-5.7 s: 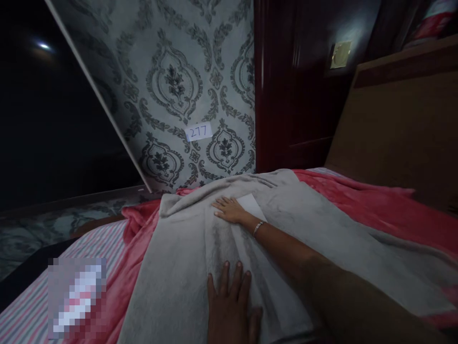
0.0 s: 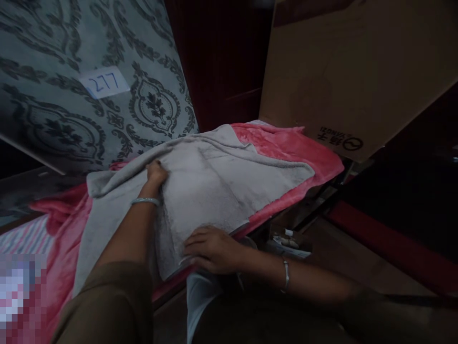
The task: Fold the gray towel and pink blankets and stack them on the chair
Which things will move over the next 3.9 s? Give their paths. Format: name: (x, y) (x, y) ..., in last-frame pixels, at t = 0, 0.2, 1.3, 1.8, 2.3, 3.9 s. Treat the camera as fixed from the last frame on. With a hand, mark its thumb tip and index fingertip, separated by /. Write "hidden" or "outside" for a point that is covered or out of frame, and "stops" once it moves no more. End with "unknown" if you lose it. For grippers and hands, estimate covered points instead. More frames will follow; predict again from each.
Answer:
left hand: (166, 169)/(161, 160) (191, 172)/(189, 160) (184, 162)/(181, 161) (186, 163)/(182, 160) (185, 159)/(178, 154) (131, 264)/(138, 254)
right hand: (188, 255)/(182, 249) (198, 233)/(189, 212) (203, 237)/(193, 218) (241, 193)/(234, 187) (238, 195)/(232, 188) (254, 209)/(242, 207)

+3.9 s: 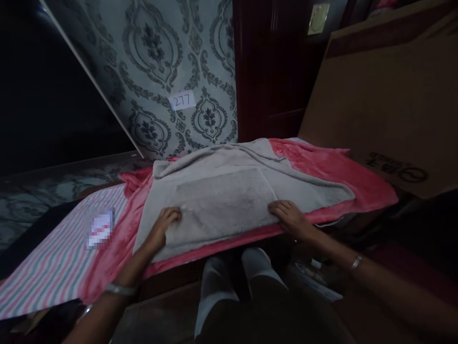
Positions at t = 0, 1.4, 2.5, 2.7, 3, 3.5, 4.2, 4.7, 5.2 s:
left hand: (176, 228)/(181, 222) (194, 224)/(180, 212) (192, 225)/(181, 213) (192, 225)/(180, 213) (192, 225)/(180, 213) (191, 225)/(180, 213) (192, 225)/(180, 213) (192, 223)/(182, 211) (197, 222)/(191, 207)
right hand: (281, 214)/(270, 209) (243, 207)/(239, 194) (203, 199)/(204, 200) (202, 201)/(204, 202) (206, 194)/(206, 197) (206, 198)/(203, 199) (206, 199)/(202, 199) (207, 192)/(207, 195) (225, 291)/(223, 293)

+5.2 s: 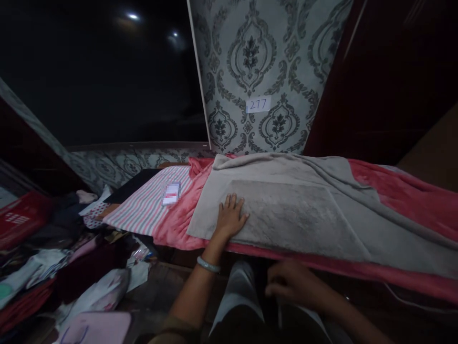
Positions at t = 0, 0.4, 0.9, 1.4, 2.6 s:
small gray towel: (286, 218) (286, 218) (277, 213) (268, 210) (266, 211)
left hand: (247, 215)/(243, 200) (242, 215)/(244, 205) (228, 215)/(227, 207) (233, 188)/(223, 182) (234, 182)/(228, 180)
right hand: (267, 290)/(262, 291) (281, 263)/(278, 267) (319, 240)/(309, 237) (317, 207)/(317, 194) (321, 194)/(326, 187)

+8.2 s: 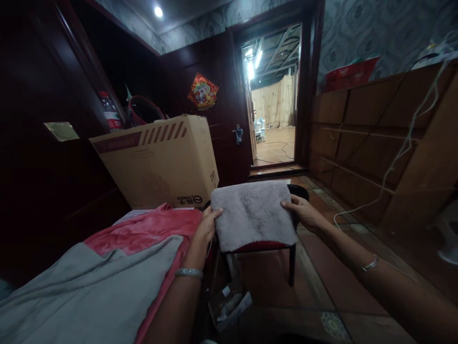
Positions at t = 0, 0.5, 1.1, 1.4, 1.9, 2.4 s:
small gray towel: (253, 216) (255, 213) (256, 211) (258, 209) (259, 211) (237, 226)
left hand: (225, 210)/(222, 205) (226, 202)/(214, 186) (244, 208)/(235, 191) (249, 208)/(239, 191) (210, 237)/(214, 212) outside
right hand: (280, 203)/(278, 201) (279, 189)/(281, 190) (246, 204)/(242, 187) (264, 203)/(262, 184) (267, 208)/(262, 186) (208, 273)/(195, 258)

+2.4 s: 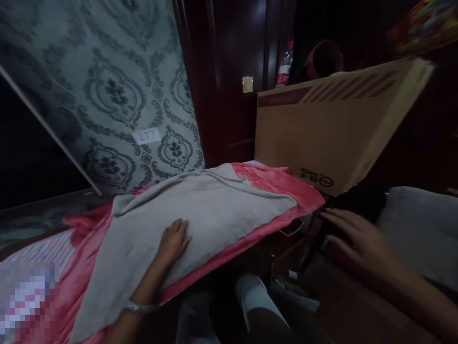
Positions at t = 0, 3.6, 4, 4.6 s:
larger stained gray towel: hidden (196, 221) (198, 223) (202, 231)
left hand: (186, 237)/(187, 224) (112, 210)/(106, 217) (162, 203)/(158, 198) (128, 241)/(124, 234)
right hand: (329, 236)/(319, 216) (236, 167)/(237, 168) (202, 198)/(198, 190) (251, 197)/(250, 190)

